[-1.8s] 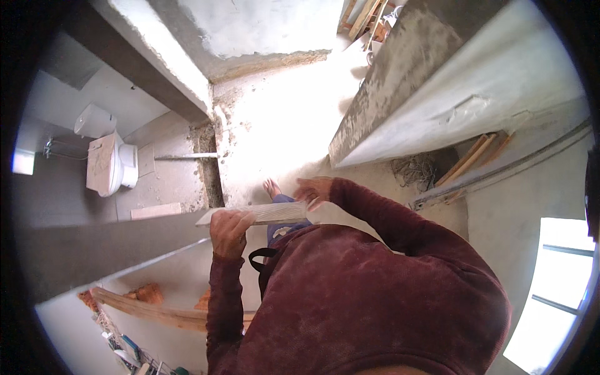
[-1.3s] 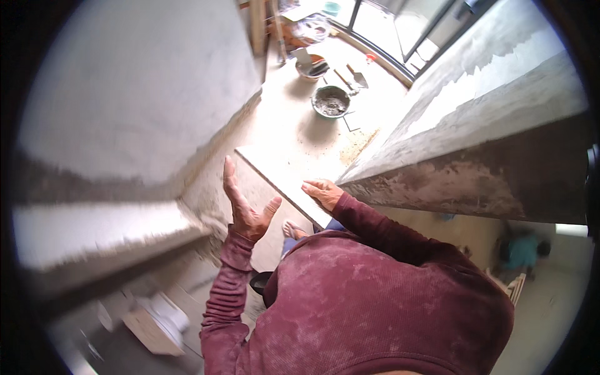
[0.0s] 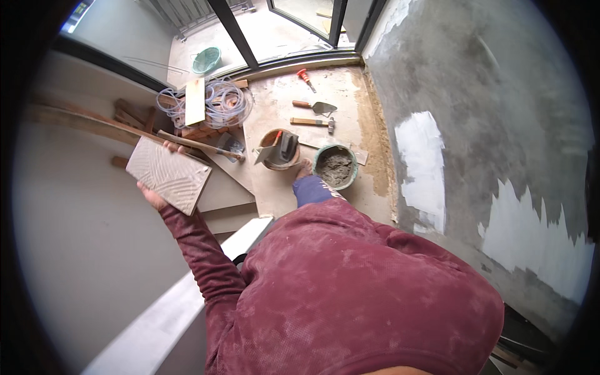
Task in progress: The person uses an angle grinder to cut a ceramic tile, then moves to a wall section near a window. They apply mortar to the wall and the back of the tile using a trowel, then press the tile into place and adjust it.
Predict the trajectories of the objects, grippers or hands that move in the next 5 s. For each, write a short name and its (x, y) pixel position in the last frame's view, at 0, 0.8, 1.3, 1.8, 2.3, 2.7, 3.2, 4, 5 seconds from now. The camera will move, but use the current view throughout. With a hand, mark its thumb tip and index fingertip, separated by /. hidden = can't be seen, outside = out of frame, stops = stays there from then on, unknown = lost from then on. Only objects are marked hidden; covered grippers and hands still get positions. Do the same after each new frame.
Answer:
rectangular ceramic tile with ribbed back: (169, 174) (196, 67) (267, 12) (273, 9) (290, 22) (302, 52) (325, 65) (346, 91) (345, 99)
pointed steel trowel with wooden handle: (319, 108) (319, 108) (319, 108) (319, 108) (319, 108) (319, 108) (319, 108) (340, 112) (337, 170)
left hand: (139, 173)/(157, 138) (183, 47)/(212, 47) outside/(280, 16) outside/(287, 18) (308, 10)/(302, 32) (316, 40)/(312, 60) (335, 54)/(330, 72) (355, 79)/(356, 97) (356, 89)/(355, 106)
right hand: (344, 210)/(344, 210) (300, 136)/(315, 145) (277, 68)/(277, 78) (245, 45)/(238, 56) (228, 58)/(220, 66) (275, 100)/(270, 101) (311, 119)/(311, 126) (322, 126)/(322, 130) (318, 187)/(326, 190)

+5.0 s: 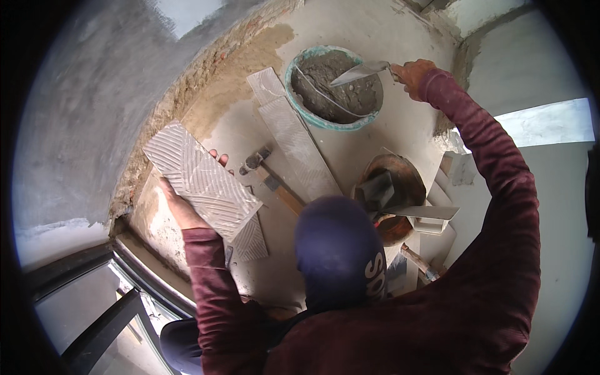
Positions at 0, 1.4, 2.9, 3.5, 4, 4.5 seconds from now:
rectangular ceramic tile with ribbed back: (202, 180) (206, 262) (214, 292) (216, 305) (194, 317) (188, 309)
pointed steel trowel with wooden handle: (366, 71) (354, 100) (330, 93) (157, 197) (138, 213) (127, 208)
left hand: (160, 175)/(199, 149) (157, 255)/(209, 232) (167, 288)/(212, 259) (191, 306)/(217, 280) (180, 325)/(196, 294) (173, 318)/(196, 287)
right hand: (406, 90)/(399, 75) (377, 120)/(383, 112) (356, 121)/(361, 116) (209, 182)/(206, 168) (165, 209)/(165, 197) (149, 205)/(154, 197)

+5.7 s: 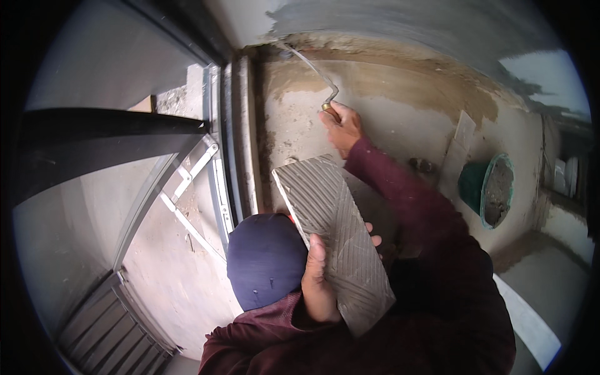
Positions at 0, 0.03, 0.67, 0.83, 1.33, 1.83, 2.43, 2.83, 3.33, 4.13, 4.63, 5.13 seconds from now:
rectangular ceramic tile with ribbed back: (334, 242) (337, 242) (381, 250) (380, 248) (392, 247) (384, 250) (341, 257) (308, 241) (305, 239) (309, 243) (306, 241) (303, 239)
pointed steel trowel with wooden handle: (315, 71) (325, 70) (506, 197) (497, 189) (492, 180) (501, 195) (381, 81) (301, 66) (312, 52) (304, 52) (298, 58) (318, 57)
left hand: (308, 235)/(354, 217) (310, 235)/(356, 218) (367, 220)/(390, 216) (369, 217)/(389, 214) (386, 216)/(400, 214) (371, 219)/(393, 213) (310, 246)/(358, 232) (275, 244)/(327, 222) (274, 243)/(325, 219) (281, 242)/(331, 222) unknown
right hand: (325, 113)/(329, 109) (333, 113)/(337, 106) (508, 223)/(513, 222) (500, 217)/(504, 214) (487, 202)/(485, 208) (489, 219)/(489, 222) (401, 131)/(403, 122) (323, 92)/(328, 86) (335, 74)/(338, 74) (326, 80)/(328, 77) (320, 86)/(325, 80) (342, 82)/(346, 79)

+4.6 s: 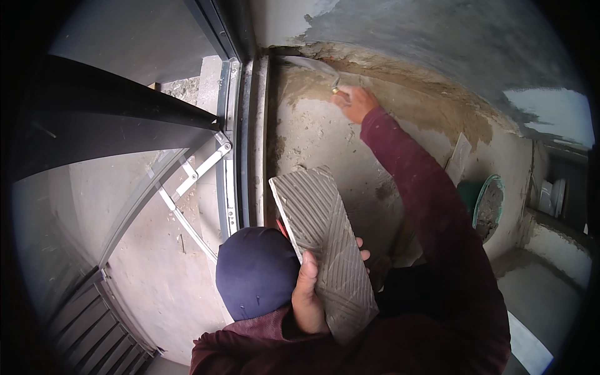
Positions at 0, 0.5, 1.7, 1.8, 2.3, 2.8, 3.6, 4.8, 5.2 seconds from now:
rectangular ceramic tile with ribbed back: (326, 252) (322, 250) (325, 248) (324, 247) (362, 251) (443, 244) (417, 237) (410, 235) (412, 234)
pointed steel trowel with wooden handle: (315, 67) (336, 68) (320, 61) (336, 65) (506, 188) (499, 223) (487, 221) (486, 215) (488, 225)
right hand: (334, 98)/(338, 92) (356, 96)/(359, 94) (343, 98)/(346, 91) (356, 104)/(359, 97) (505, 235)/(510, 228) (496, 244)/(496, 243) (483, 238)/(485, 240) (486, 234)/(487, 229) (492, 231)/(489, 236)

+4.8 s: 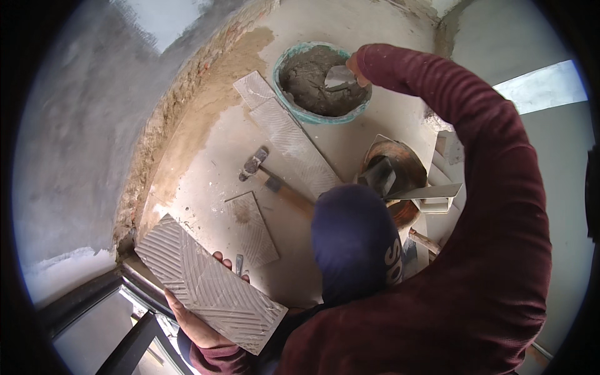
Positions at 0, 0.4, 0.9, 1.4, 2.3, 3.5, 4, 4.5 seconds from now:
rectangular ceramic tile with ribbed back: (208, 284) (206, 285) (200, 273) (257, 125) (273, 105) (185, 116) (240, 128) (260, 159)
pointed steel trowel with wooden handle: (340, 77) (352, 80) (349, 92) (364, 85) (348, 112) (329, 124) (351, 124) (315, 91)
left hand: (166, 289)/(197, 255) (162, 290)/(194, 254) (156, 273)/(188, 241) (218, 106)/(259, 98) (225, 92)/(278, 70) (134, 123)/(169, 69) (188, 113)/(238, 85) (206, 136)/(249, 119)
right hand: (365, 85)/(361, 79) (359, 78)/(370, 81) (370, 81)/(374, 98) (407, 91)/(390, 107) (388, 168)/(389, 143) (397, 174)/(397, 150) (414, 144)/(418, 131) (373, 93)/(362, 75)

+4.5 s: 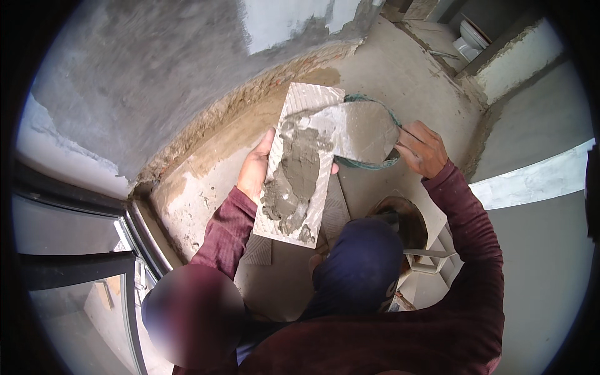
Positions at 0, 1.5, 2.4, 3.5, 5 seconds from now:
rectangular ceramic tile with ribbed back: (299, 165) (279, 151) (282, 151) (295, 157) (307, 149)
pointed steel trowel with wooden handle: (358, 131) (383, 140) (392, 148) (397, 138) (347, 126)
left hand: (268, 129)/(303, 133) (250, 129)/(295, 121) (247, 136)/(288, 126) (272, 133)/(305, 129) (272, 119)/(304, 117)
right hand: (400, 146)/(396, 130) (391, 149)/(397, 148) (403, 156)/(411, 158) (402, 140)/(406, 140) (357, 171)/(362, 154)

